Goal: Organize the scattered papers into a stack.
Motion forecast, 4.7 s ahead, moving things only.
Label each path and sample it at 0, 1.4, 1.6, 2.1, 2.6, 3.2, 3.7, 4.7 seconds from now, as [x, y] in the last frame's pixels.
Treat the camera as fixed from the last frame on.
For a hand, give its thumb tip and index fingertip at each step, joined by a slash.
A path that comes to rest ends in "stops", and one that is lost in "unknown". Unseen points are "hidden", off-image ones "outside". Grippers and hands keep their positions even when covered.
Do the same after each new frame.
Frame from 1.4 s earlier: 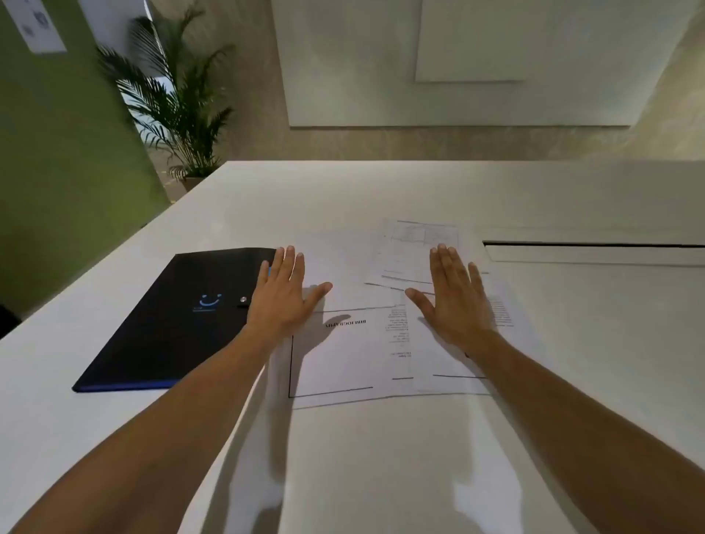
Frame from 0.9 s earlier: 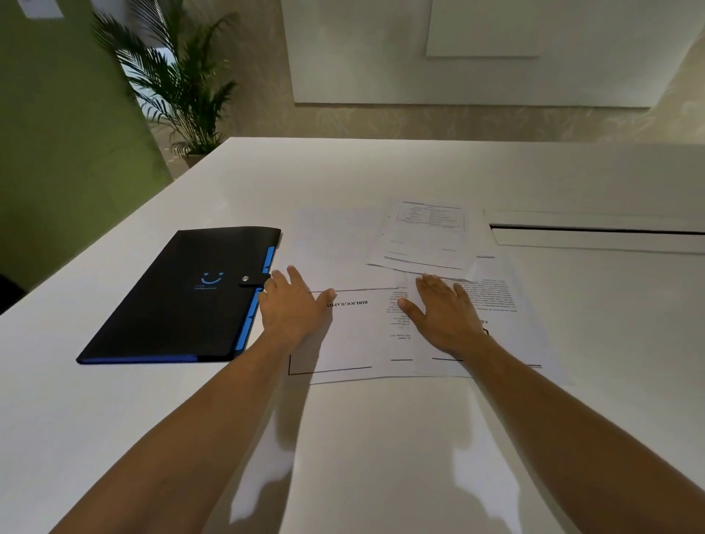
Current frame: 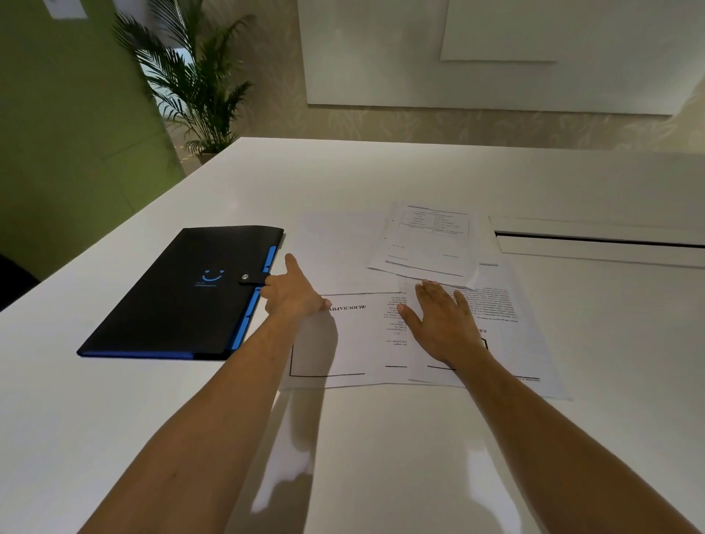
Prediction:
papers with bordered Bibliography cover: [342, 330] [336, 320] [311, 302] [258, 209] [344, 214] [361, 284] stops
left hand: [332, 304]/[286, 255] [311, 289]/[286, 261] [286, 272]/[281, 259] [242, 174]/[229, 126] [309, 212]/[305, 192] [327, 273]/[315, 253] stops
right hand: [404, 305]/[420, 282] [404, 305]/[420, 283] [405, 305]/[421, 284] [405, 305]/[420, 283] [424, 290]/[427, 291] [459, 267]/[479, 271] [462, 272]/[464, 269] [454, 271]/[474, 253]

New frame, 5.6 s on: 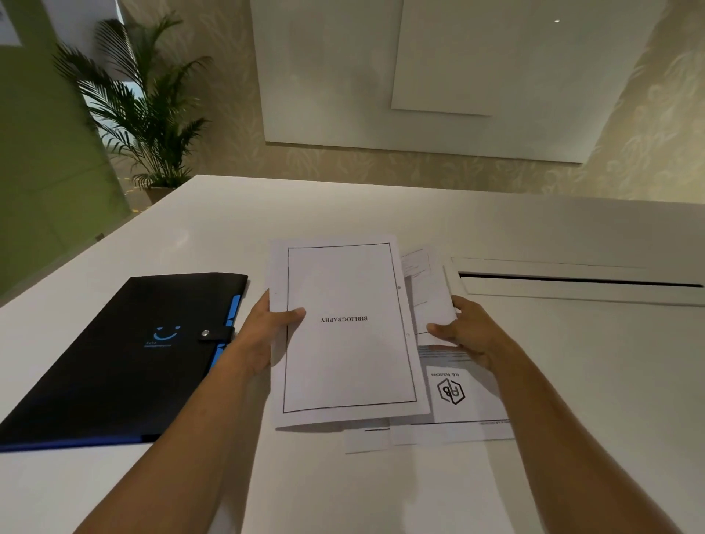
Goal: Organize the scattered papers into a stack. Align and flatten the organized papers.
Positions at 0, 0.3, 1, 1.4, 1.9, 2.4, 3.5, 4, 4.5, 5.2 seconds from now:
papers with bordered Bibliography cover: [344, 325] [357, 328] [373, 338] [394, 338] [396, 339] [406, 323] [391, 328] [381, 272] [377, 285] [351, 315]
blank white sheet: [319, 264] [319, 264] [319, 264] [319, 264] [310, 292] [306, 295] hidden hidden hidden hidden
left hand: [304, 313]/[298, 289] [315, 307]/[304, 302] [323, 298]/[303, 275] [304, 321]/[266, 314] [311, 329]/[261, 298] [295, 331]/[286, 311] [305, 305]/[314, 322] [317, 256]/[306, 243] [327, 263]/[315, 249] [315, 289]/[306, 279]
right hand: [426, 332]/[431, 305] [419, 356]/[418, 320] [415, 324]/[400, 325] [426, 339]/[427, 319] [429, 344]/[432, 326] [439, 338]/[441, 319] [432, 324]/[442, 298] [427, 271]/[448, 245] [425, 301]/[440, 271] [472, 316]/[493, 311]

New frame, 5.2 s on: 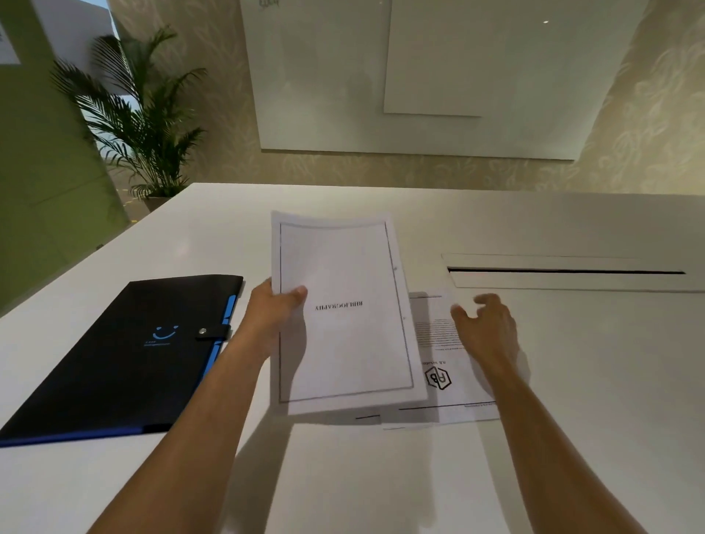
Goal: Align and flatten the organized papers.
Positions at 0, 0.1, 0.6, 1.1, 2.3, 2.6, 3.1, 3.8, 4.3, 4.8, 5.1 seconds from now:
papers with bordered Bibliography cover: [340, 308] [338, 331] [354, 341] [361, 351] [368, 264] [369, 278] [369, 277] [375, 282] [373, 280] stops
printed sheet with hexagon logo: [441, 358] [441, 357] [434, 353] [442, 389] hidden hidden hidden hidden hidden hidden hidden
left hand: [304, 284]/[296, 275] [306, 305]/[283, 303] [324, 311]/[309, 314] [327, 322]/[324, 319] [326, 243]/[303, 211] [334, 259]/[317, 232] [322, 238]/[280, 206] [335, 218]/[317, 184] [310, 218]/[297, 180] [337, 275]/[315, 258] [335, 304]/[332, 294]
right hand: [455, 305]/[476, 300] [459, 328]/[486, 323] [438, 330]/[453, 336] [414, 329]/[430, 336] [413, 250]/[428, 225] [409, 278]/[423, 247] [414, 275]/[455, 222] [429, 232]/[445, 183] [444, 235]/[461, 177] [427, 294]/[435, 262] [416, 337]/[414, 311]

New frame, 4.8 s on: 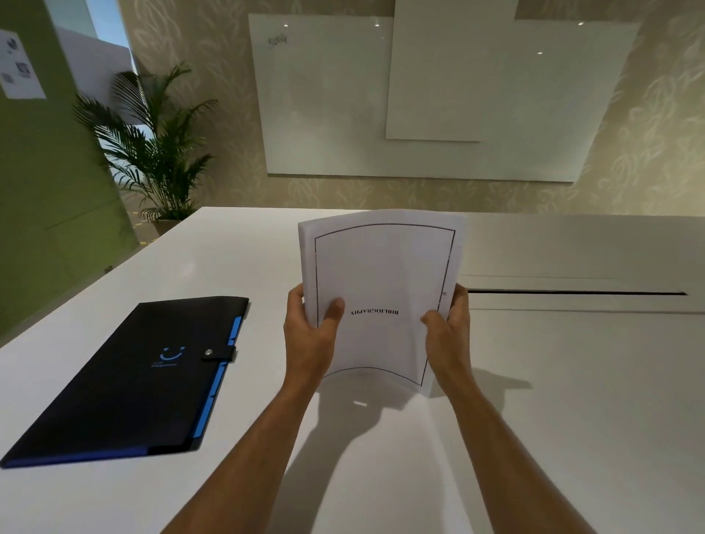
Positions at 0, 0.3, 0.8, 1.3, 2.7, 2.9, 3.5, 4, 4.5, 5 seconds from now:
papers with bordered Bibliography cover: [377, 302] [374, 298] [360, 267] [374, 311] [366, 316] [366, 315] [382, 286] [383, 291] [367, 294] [366, 299]
left hand: [340, 297]/[319, 280] [338, 325]/[334, 315] [339, 317]/[334, 302] [326, 339]/[325, 333] [300, 318]/[285, 302] [297, 316]/[285, 301] [320, 317]/[304, 301] [306, 300]/[298, 287] [308, 286]/[308, 280] [311, 306]/[315, 308]
right hand: [427, 315]/[435, 284] [418, 358]/[415, 333] [406, 343]/[417, 325] [427, 346]/[428, 329] [425, 329]/[429, 310] [427, 327]/[431, 307] [406, 319]/[416, 304] [419, 301]/[427, 274] [405, 298]/[422, 274] [407, 320]/[413, 303]

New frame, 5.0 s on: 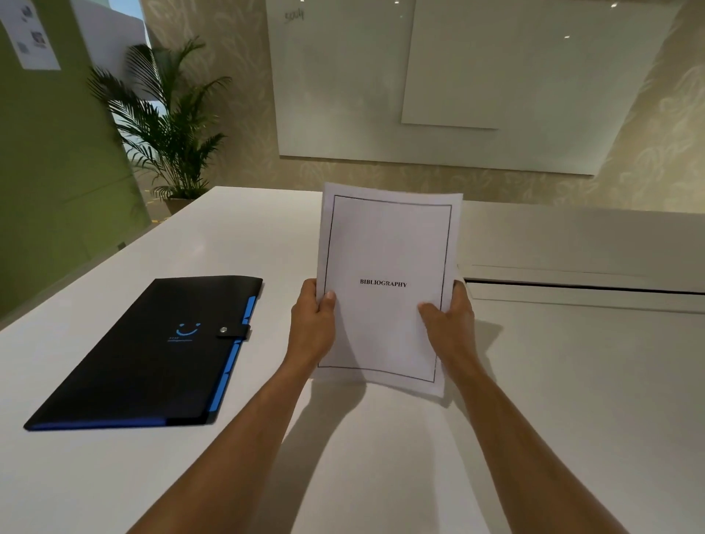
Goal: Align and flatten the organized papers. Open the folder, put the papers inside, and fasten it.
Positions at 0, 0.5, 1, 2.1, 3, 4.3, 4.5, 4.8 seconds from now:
black and blue folder: [156, 348] [156, 348] [156, 348] [156, 348] [156, 348] [197, 343] [201, 339] [210, 337]
papers with bordered Bibliography cover: [384, 284] [372, 336] [371, 344] stops
left hand: [328, 288]/[332, 291] [324, 331]/[320, 322] [336, 352]/[326, 318] [204, 349]/[202, 330] [236, 349]/[222, 329] [276, 321]/[270, 311] stops
right hand: [425, 307]/[431, 290] [412, 343]/[423, 318] [410, 353]/[425, 323] [255, 336]/[256, 316] [240, 337]/[246, 330] [297, 309]/[296, 295] [297, 304]/[300, 291] [304, 303]/[306, 292]

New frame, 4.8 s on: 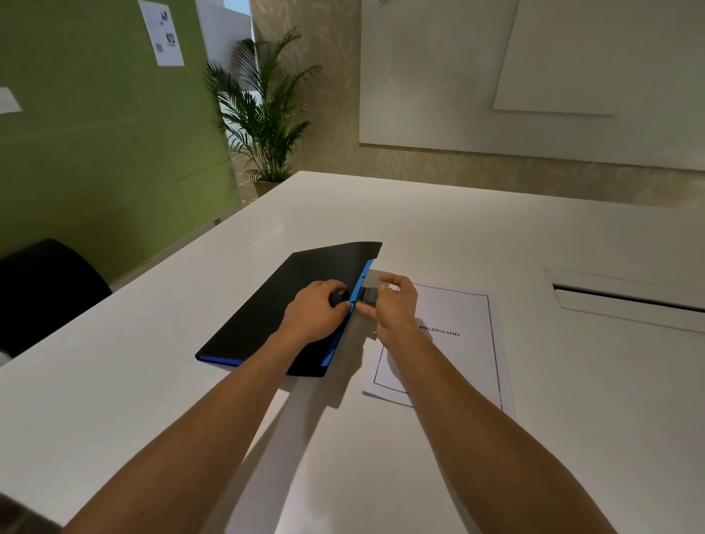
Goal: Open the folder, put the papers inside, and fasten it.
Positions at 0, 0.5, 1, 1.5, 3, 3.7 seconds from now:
black and blue folder: [295, 307] [305, 301] [315, 296] [317, 308] [309, 312] [333, 316]
papers with bordered Bibliography cover: [441, 338] [441, 338] [441, 338] [441, 338] [434, 338] [470, 265]
left hand: [350, 302]/[346, 288] [344, 269]/[328, 268] [329, 285]/[316, 254] [344, 295]/[354, 252] [380, 332]/[361, 320] [365, 306]/[363, 315]
right hand: [377, 289]/[380, 278] [381, 292]/[381, 279] [382, 282]/[384, 271] [404, 282]/[419, 276] [475, 335]/[489, 323] [508, 294]/[519, 266]

